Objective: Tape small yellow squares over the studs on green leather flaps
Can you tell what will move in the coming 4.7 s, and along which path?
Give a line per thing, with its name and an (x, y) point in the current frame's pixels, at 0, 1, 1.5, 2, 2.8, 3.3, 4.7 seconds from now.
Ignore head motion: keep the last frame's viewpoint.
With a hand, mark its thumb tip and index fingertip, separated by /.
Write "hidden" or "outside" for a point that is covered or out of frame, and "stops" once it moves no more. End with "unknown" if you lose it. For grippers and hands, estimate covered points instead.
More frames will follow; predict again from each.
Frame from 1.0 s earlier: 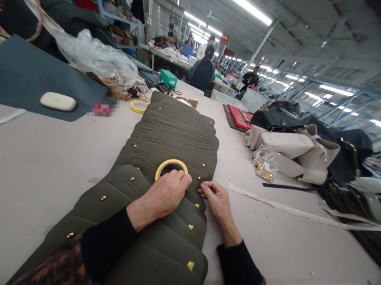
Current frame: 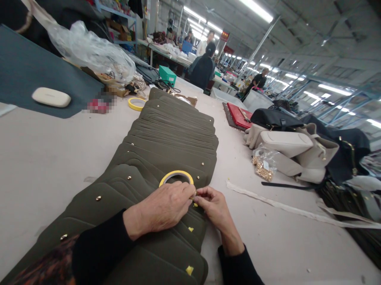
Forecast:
left hand: (189, 200)/(189, 203) (182, 199)/(187, 200) (182, 199)/(187, 199) (184, 197)/(187, 199) (187, 199)/(198, 182) (186, 195)/(187, 199) (183, 196)/(186, 199)
right hand: (194, 199)/(196, 197) (195, 201)/(194, 207) (197, 199)/(196, 194) (195, 200)/(194, 208) (196, 200)/(191, 198) (196, 196)/(192, 195) (199, 191)/(193, 190)

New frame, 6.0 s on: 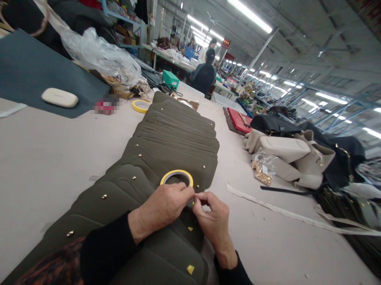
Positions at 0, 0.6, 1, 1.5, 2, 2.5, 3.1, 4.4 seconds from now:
left hand: (189, 196)/(189, 200) (188, 197)/(189, 200) (188, 198)/(188, 200) (187, 194)/(188, 196) (187, 193)/(189, 195) (192, 198)/(201, 182) (189, 198)/(194, 197) (187, 200)/(187, 203)
right hand: (199, 199)/(195, 199) (202, 188)/(201, 190) (199, 186)/(196, 189) (203, 189)/(202, 188) (197, 191)/(194, 194) (202, 198)/(197, 192) (200, 198)/(194, 199) (202, 180)/(202, 179)

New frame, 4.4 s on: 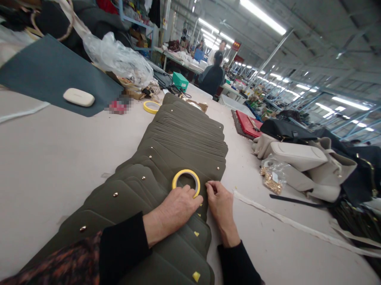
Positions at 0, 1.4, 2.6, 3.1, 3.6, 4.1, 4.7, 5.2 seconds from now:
yellow tape roll: (186, 184) (191, 186) (188, 183) (188, 183) (187, 175) (183, 177) (186, 178) (188, 180)
left hand: (194, 203)/(193, 207) (200, 201)/(210, 185) (196, 202)/(196, 204) (196, 202)/(196, 204) (196, 194)/(196, 196) (192, 194)/(195, 195) (194, 196)/(198, 198) (197, 198)/(202, 198)
right hand: (210, 185)/(209, 183) (209, 202)/(204, 198) (213, 190)/(211, 192) (220, 188)/(222, 185) (213, 189)/(209, 188) (210, 199)/(207, 201) (210, 208)/(206, 210) (211, 209)/(207, 212)

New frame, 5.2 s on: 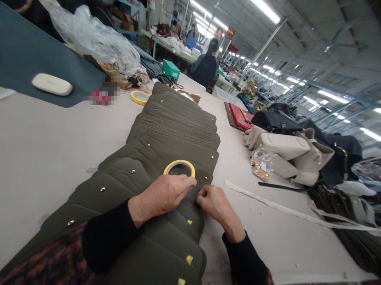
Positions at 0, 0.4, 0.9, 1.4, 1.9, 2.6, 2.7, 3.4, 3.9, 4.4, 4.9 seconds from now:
yellow tape roll: (179, 171) (179, 171) (184, 179) (182, 176) (186, 176) (181, 173) (181, 173) (179, 172) (181, 170) (179, 164) (182, 173)
left hand: (189, 188)/(194, 188) (188, 188)/(195, 186) (193, 195)/(203, 178) (190, 192)/(194, 192) (196, 194)/(195, 198) (189, 190)/(189, 192) (189, 190)/(189, 192) (187, 186)/(188, 190) (190, 185)/(196, 186) (189, 178)/(194, 173) (192, 187)/(200, 170)
right hand: (203, 198)/(199, 201) (202, 199)/(198, 201) (205, 198)/(200, 191) (202, 196)/(196, 197) (210, 183)/(208, 185) (206, 179)/(203, 181) (206, 179)/(204, 179) (206, 180)/(203, 179) (205, 188)/(202, 190) (209, 159)/(208, 148) (211, 182)/(206, 177)

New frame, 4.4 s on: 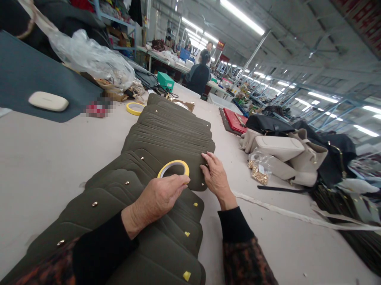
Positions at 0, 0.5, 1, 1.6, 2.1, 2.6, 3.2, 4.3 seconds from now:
yellow tape roll: (174, 173) (176, 182) (179, 185) stops
left hand: (184, 187)/(189, 182) (188, 196)/(195, 178) (187, 202)/(194, 198) (189, 201)/(189, 204) (189, 203)/(188, 205) (188, 202)/(188, 205) (188, 202)/(188, 204) (189, 201)/(199, 184)
right hand: (205, 166)/(203, 155) (206, 190)/(202, 185) (199, 203)/(192, 205) (206, 192)/(205, 195) (203, 195)/(200, 196) (203, 194)/(200, 193) (202, 196)/(198, 197) (198, 202)/(191, 199)

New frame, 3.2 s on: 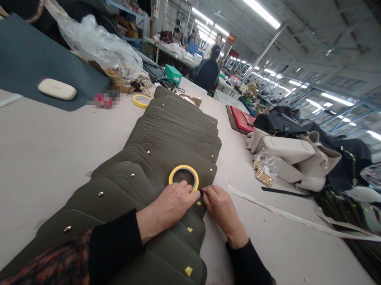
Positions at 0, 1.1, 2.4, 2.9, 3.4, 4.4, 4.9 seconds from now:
left hand: (191, 198)/(191, 200) (193, 197)/(203, 180) (191, 197)/(191, 199) (191, 196)/(191, 199) (191, 194)/(191, 196) (191, 195)/(201, 185) (195, 195)/(192, 200)
right hand: (206, 192)/(201, 193) (202, 199)/(195, 196) (207, 183)/(205, 186) (210, 190)/(205, 188) (206, 184)/(203, 188) (201, 197)/(195, 197) (203, 191)/(201, 194)

